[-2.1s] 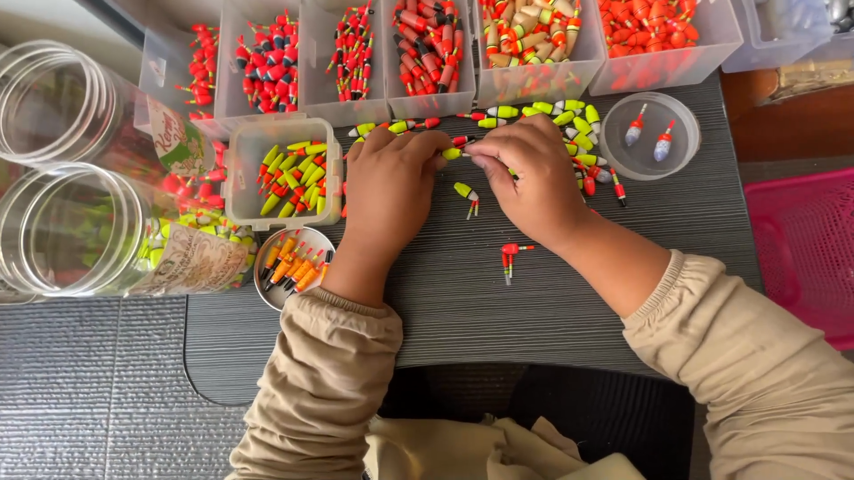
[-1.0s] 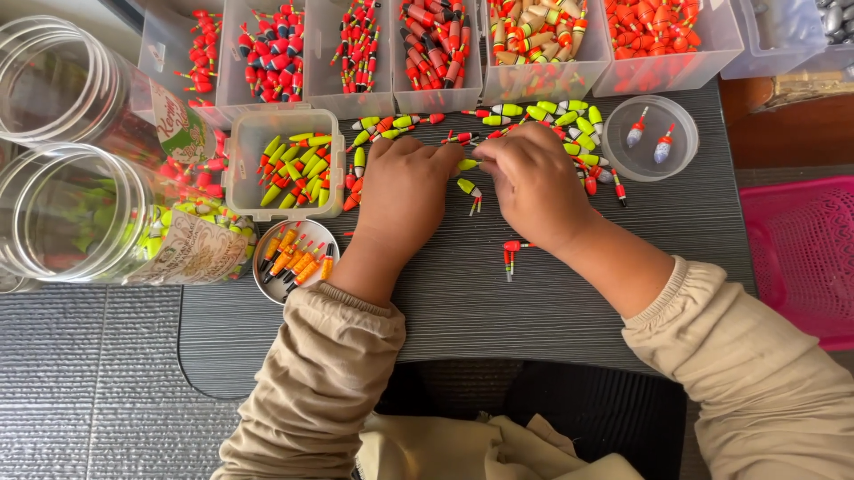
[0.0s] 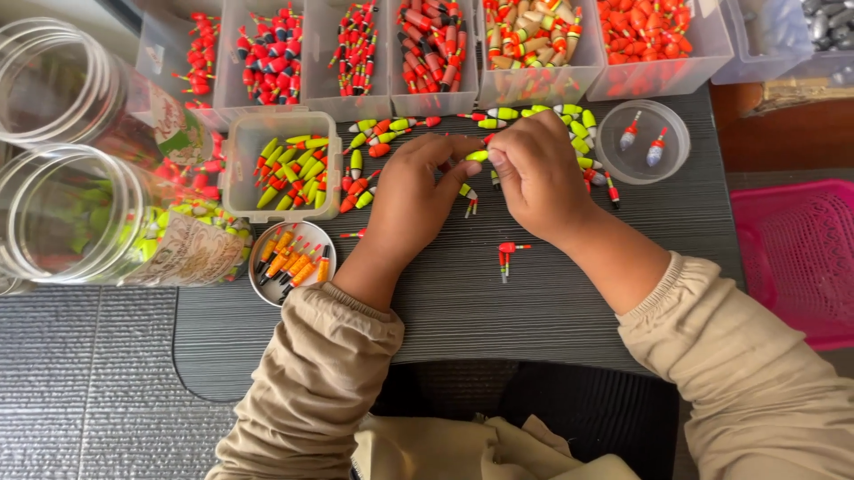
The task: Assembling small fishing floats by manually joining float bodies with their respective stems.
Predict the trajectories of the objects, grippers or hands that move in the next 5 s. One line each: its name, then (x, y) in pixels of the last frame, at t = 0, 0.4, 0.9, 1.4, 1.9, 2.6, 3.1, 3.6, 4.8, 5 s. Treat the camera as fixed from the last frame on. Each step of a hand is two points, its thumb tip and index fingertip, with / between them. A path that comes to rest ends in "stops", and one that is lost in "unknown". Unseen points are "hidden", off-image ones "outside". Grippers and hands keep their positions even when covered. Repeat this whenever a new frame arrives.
yellow float with white tip: (478, 156) (472, 159) (71, 200) hidden hidden hidden hidden hidden hidden hidden
small red float: (508, 247) (508, 247) (503, 217) (497, 186) (492, 168) (497, 162) (491, 161) (166, 11) hidden hidden
orange oval float: hidden hidden hidden hidden hidden hidden hidden hidden (462, 108) (492, 155)
left hand: (476, 161)/(478, 145) (470, 160)/(471, 146) (75, 213)/(47, 198) (481, 189)/(464, 162) (488, 161)/(489, 165) (485, 159)/(494, 165) (490, 173)/(489, 155) (491, 188)/(490, 178) (471, 139)/(469, 123) (483, 153)/(476, 157)
right hand: (495, 149)/(495, 156) (485, 151)/(489, 167) (501, 250)/(522, 239) (506, 198)/(509, 184) (501, 173)/(501, 166) (510, 168)/(502, 164) (508, 162)/(511, 184) outside/(218, 22) (481, 117)/(484, 113) (512, 171)/(502, 160)

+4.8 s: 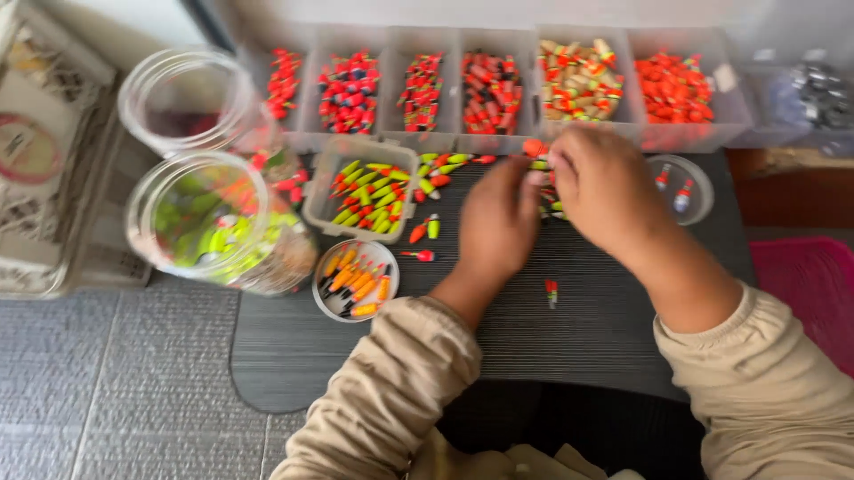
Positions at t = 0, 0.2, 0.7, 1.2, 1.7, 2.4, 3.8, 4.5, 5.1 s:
orange oval float: (534, 148) (553, 190) (566, 192) (564, 191) (671, 128) hidden hidden hidden hidden
left hand: (542, 175)/(535, 162) (551, 188)/(537, 192) (554, 184)/(565, 178) (547, 178)/(562, 185) (539, 193)/(540, 182) (540, 222)/(555, 198) (579, 213)/(579, 198) (558, 188)/(568, 193) (555, 191)/(567, 182)
right hand: (550, 157)/(553, 153) (567, 206)/(560, 196) (584, 198)/(576, 192) (581, 198)/(574, 190) (691, 126)/(675, 127) (589, 211)/(595, 197) (593, 189)/(590, 185) (575, 190)/(579, 183) (583, 183)/(584, 179)

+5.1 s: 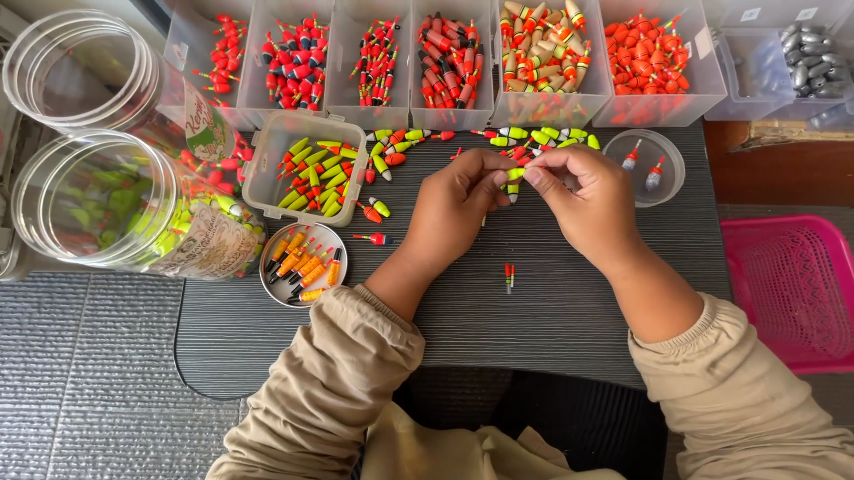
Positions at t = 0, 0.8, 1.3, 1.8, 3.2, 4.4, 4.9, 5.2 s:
yellow float with white tip: (516, 173) (79, 189) hidden hidden hidden hidden hidden hidden
yellow float with grey tip: hidden (476, 200) (496, 159) (485, 154) (501, 184) (511, 170) (509, 171) (374, 148)
left hand: (500, 175)/(513, 165) (108, 179)/(83, 177) (490, 157)/(493, 168) (476, 150)/(494, 156) (494, 170)/(497, 198) (502, 174)/(508, 172) (499, 171)/(506, 162) (358, 185)/(349, 155)
right hand: (531, 166)/(533, 161) (483, 209)/(480, 193) (506, 191)/(521, 153) (493, 213)/(497, 206) (522, 190)/(515, 184) (525, 171)/(525, 195) (526, 167)/(517, 197) (510, 179)/(519, 163)

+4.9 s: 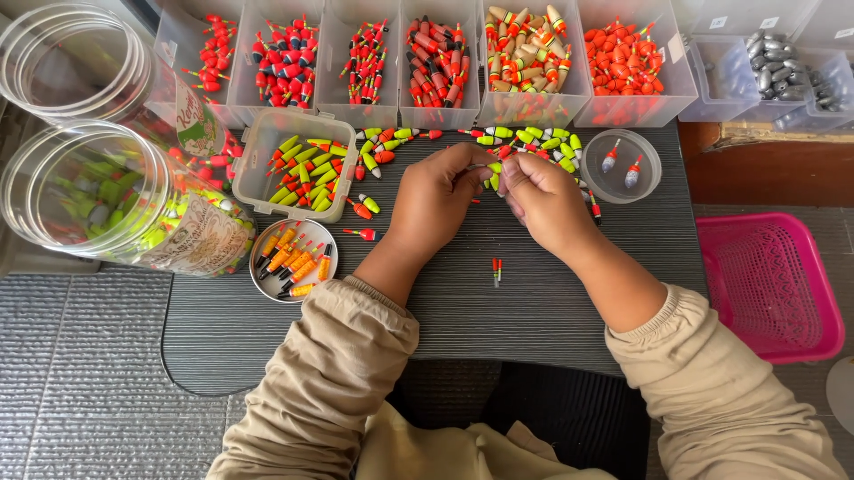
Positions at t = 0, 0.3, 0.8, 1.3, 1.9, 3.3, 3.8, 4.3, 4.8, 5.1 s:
yellow float with grey tip: (495, 167) (364, 141) hidden hidden hidden hidden hidden hidden hidden hidden
yellow float with white tip: hidden hidden hidden (487, 136) (465, 145) (471, 163) (478, 169) (490, 178) (500, 165) (504, 160)
left hand: (485, 167)/(492, 158) (350, 176)/(341, 145) (125, 175)/(111, 159) (489, 148)/(485, 127) (471, 154)/(461, 136) (468, 171)/(469, 152) (472, 176)/(476, 158) (484, 183)/(488, 173) (500, 175)/(498, 153) (497, 166)/(500, 146)
right hand: (512, 163)/(503, 192) (496, 174)/(504, 159) (496, 177)/(503, 161) (510, 169)/(514, 150) (501, 180)/(507, 172) (488, 180)/(497, 178) (495, 170)/(495, 162) (503, 172)/(504, 164) (518, 152)/(512, 178) (523, 147)/(518, 182)

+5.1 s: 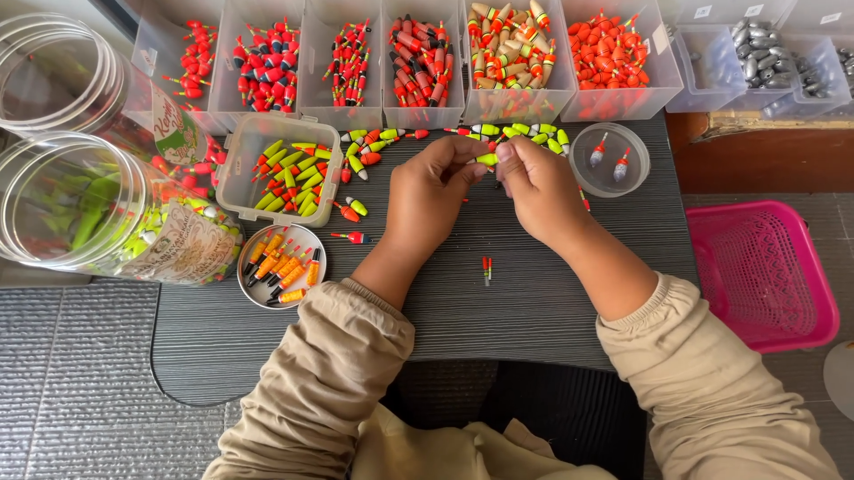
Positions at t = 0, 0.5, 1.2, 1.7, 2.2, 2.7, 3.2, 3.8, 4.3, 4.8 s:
yellow float with white tip: (487, 159) (490, 160) (436, 151) hidden hidden hidden hidden hidden hidden hidden
left hand: (480, 165)/(482, 144) (483, 165)/(484, 162) (424, 169)/(427, 156) (63, 185)/(40, 179) (469, 172)/(449, 154) (474, 163)/(474, 170) (469, 163)/(473, 168) (334, 73)/(325, 54) (463, 141)/(473, 122) (416, 105)/(400, 87)
right hand: (506, 145)/(503, 180) (501, 150)/(503, 170) (501, 141)/(496, 142) (491, 162)/(489, 157) (484, 158)/(488, 155) (491, 163)/(486, 157) (494, 160)/(486, 153) (537, 141)/(525, 125) (490, 143)/(503, 131) (511, 142)/(507, 119)

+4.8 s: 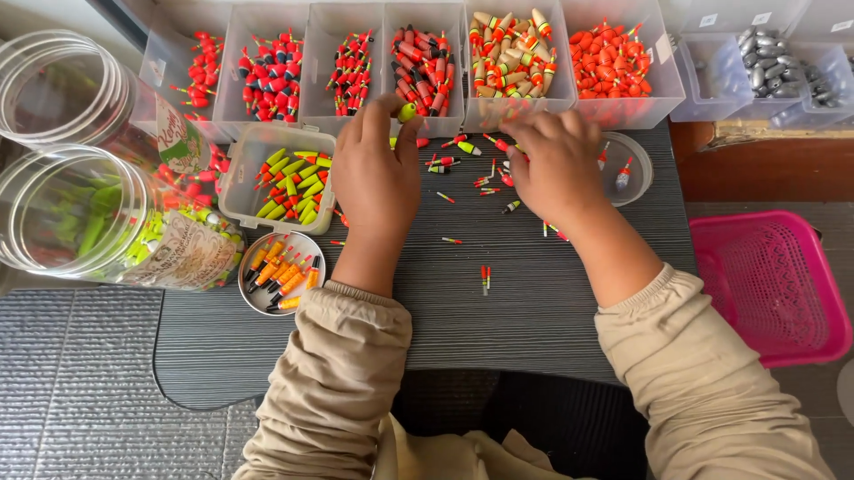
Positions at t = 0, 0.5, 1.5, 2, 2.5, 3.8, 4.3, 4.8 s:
yellow oval float body: hidden hidden hidden hidden hidden (494, 200) (472, 269) hidden
thin red and white stem: (488, 277) (488, 277) (488, 277) (488, 277) (488, 277) (488, 277) (514, 310) (541, 344)
red stem with green band and grey end: (483, 280) (483, 280) (483, 280) (483, 280) (483, 280) (483, 280) (469, 325) (464, 363)
left hand: (413, 118)/(397, 101) (433, 161)/(419, 145) (477, 160)/(482, 152) (488, 162)/(495, 155) outside/(175, 3) (486, 190)/(493, 183) (481, 297)/(492, 248) (480, 276)/(461, 235)
right hand: (511, 153)/(506, 131) (495, 152)/(496, 140) (493, 153)/(495, 172) (498, 159)/(499, 175) (546, 140)/(539, 129) (518, 171)/(518, 156) (548, 246)/(554, 226) (550, 235)/(562, 234)

